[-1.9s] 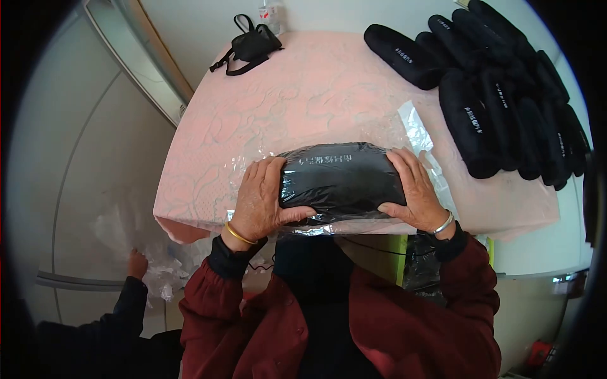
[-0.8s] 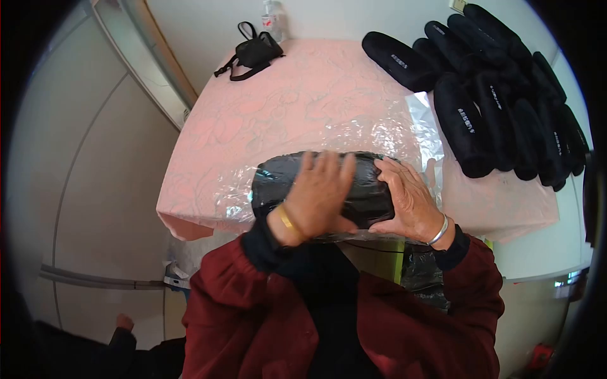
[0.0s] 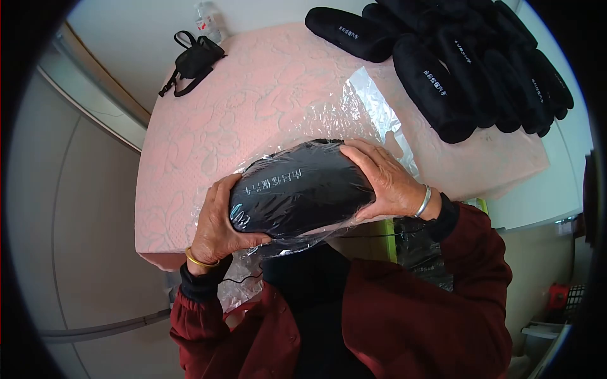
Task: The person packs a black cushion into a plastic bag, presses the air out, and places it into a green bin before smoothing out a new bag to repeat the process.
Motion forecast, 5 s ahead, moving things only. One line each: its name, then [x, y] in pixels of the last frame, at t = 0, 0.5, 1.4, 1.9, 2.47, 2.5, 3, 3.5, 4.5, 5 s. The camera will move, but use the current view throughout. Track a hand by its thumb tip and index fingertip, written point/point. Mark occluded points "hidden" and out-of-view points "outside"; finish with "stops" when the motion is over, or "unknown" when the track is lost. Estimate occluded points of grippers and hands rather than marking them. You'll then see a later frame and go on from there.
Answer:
black cushion in clear plastic bag: [302, 190] [296, 195] [342, 170] [457, 240] [431, 268] [432, 269] [432, 258] [443, 239] hidden hidden
empty clear plastic bag with white handle strip: hidden hidden hidden hidden hidden hidden hidden [204, 282] [220, 274] [205, 273]
left hand: [268, 242]/[241, 175] [252, 252]/[233, 191] [308, 230]/[289, 186] [406, 266]/[437, 258] [353, 269]/[371, 255] [348, 269]/[366, 254] [324, 263]/[334, 244] [268, 264]/[261, 247] [244, 285]/[247, 291] [221, 287]/[222, 285]
right hand: [357, 219]/[343, 148] [347, 223]/[328, 154] [376, 252]/[383, 217] [464, 269]/[456, 242] [443, 270]/[445, 271] [444, 270]/[447, 271] [439, 256]/[455, 262] [467, 249]/[468, 247] [308, 220]/[294, 182] [324, 216]/[295, 184]

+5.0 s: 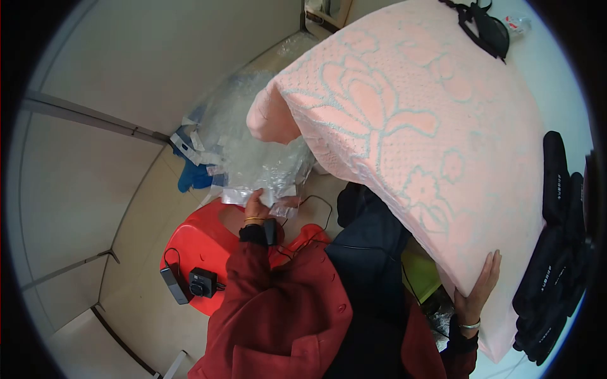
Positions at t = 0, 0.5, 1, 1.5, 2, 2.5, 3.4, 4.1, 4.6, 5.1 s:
empty clear plastic bag with white handle strip: [266, 163] [219, 151] [393, 8] [541, 273] [532, 257] [536, 279] [535, 291] [530, 289] [542, 304] [535, 261]
left hand: [261, 189]/[264, 187] [199, 166]/[199, 166] [395, 191]/[446, 139] [459, 300]/[469, 302] [426, 269]/[446, 273] [439, 329]/[455, 330] [465, 287]/[484, 287] [465, 223]/[483, 221] [475, 307]/[509, 293] [474, 309]/[499, 271]
right hand: [465, 282]/[492, 254] [462, 286]/[492, 258] [457, 289]/[497, 268] [494, 300]/[502, 284] [497, 296]/[503, 285] [468, 313]/[468, 302] [489, 315]/[498, 302] [489, 314]/[496, 302] [494, 316]/[515, 307] [475, 297]/[507, 280]

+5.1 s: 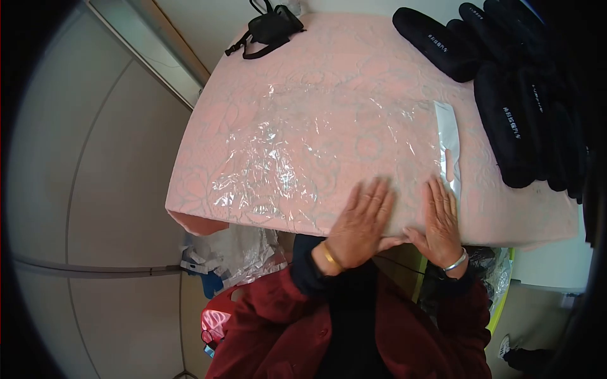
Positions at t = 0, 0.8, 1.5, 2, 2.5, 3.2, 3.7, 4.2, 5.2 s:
empty clear plastic bag with white handle strip: [332, 159] [354, 172] [345, 165] [355, 165] [349, 170] [355, 166] [344, 170] [369, 173] [360, 158]
left hand: [402, 241]/[393, 188] [242, 207]/[223, 180] [398, 226]/[390, 181] [267, 192]/[244, 162] [343, 262]/[338, 251] [299, 233]/[279, 205] [270, 244]/[282, 237] [279, 231]/[286, 224] [311, 234]/[283, 188]
right hand: [413, 228]/[431, 182] [430, 246]/[449, 206] [420, 229]/[433, 186] [425, 231]/[444, 188] [420, 238]/[437, 210] [438, 214]/[452, 192] [437, 220]/[443, 213] [426, 211]/[427, 210] [385, 257]/[408, 203]

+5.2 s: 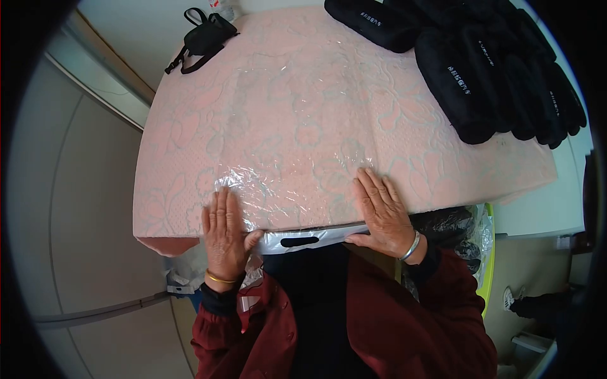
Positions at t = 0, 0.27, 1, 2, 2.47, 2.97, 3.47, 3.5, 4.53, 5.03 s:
empty clear plastic bag with white handle strip: [296, 147] [300, 144] [304, 154] [326, 143] [328, 152] [330, 146] [327, 133] stops
left hand: [267, 232]/[232, 193] [263, 234]/[228, 194] [309, 269]/[307, 254] [226, 226]/[219, 218] [228, 226]/[214, 211] [217, 217]/[203, 202] [337, 228]/[323, 190] [350, 229]/[336, 188] unknown
right hand: [348, 240]/[358, 181] [380, 194]/[386, 162] [357, 203]/[352, 201] [321, 236]/[326, 216] [302, 243]/[303, 182] [413, 182]/[425, 152] [349, 209]/[351, 176] [342, 210]/[345, 177] unknown

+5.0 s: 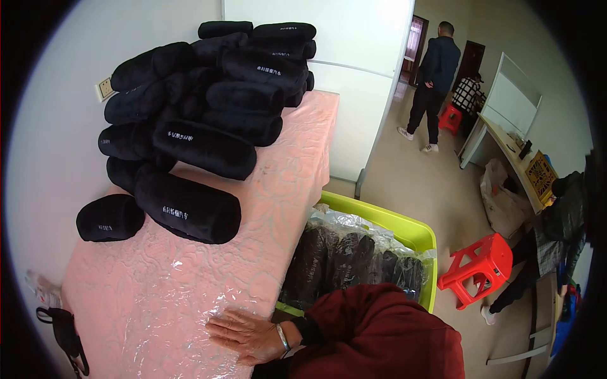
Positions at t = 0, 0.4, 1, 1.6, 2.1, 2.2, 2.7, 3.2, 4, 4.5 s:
empty clear plastic bag with white handle strip: [185, 313] [185, 313] [196, 341] [196, 340] [200, 331] [198, 332] [203, 333] [207, 336] [201, 342] [204, 344]

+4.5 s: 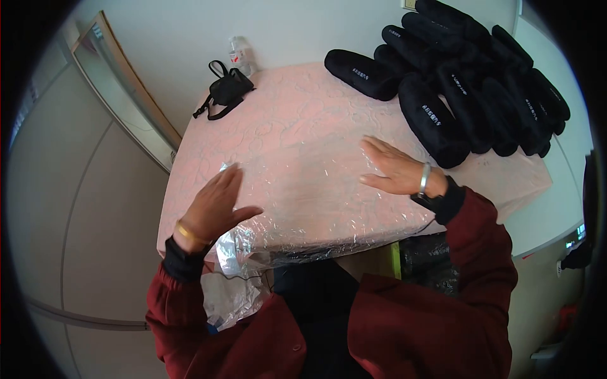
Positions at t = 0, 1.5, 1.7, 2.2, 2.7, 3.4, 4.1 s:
empty clear plastic bag with white handle strip: [318, 204] [315, 191] [315, 193] [301, 126] [328, 208] [324, 197] [348, 185]
left hand: [260, 213]/[239, 170] [237, 186]/[223, 167] [234, 188]/[219, 174] [179, 134]/[167, 119] [207, 240]/[201, 241] [233, 244]/[238, 232] [269, 250]/[274, 242]
right hand: [362, 185]/[365, 144] [374, 145]/[384, 134] [382, 143]/[383, 141] [431, 101]/[429, 98] [436, 186]/[436, 181] [408, 223]/[412, 202] [288, 263]/[283, 224]

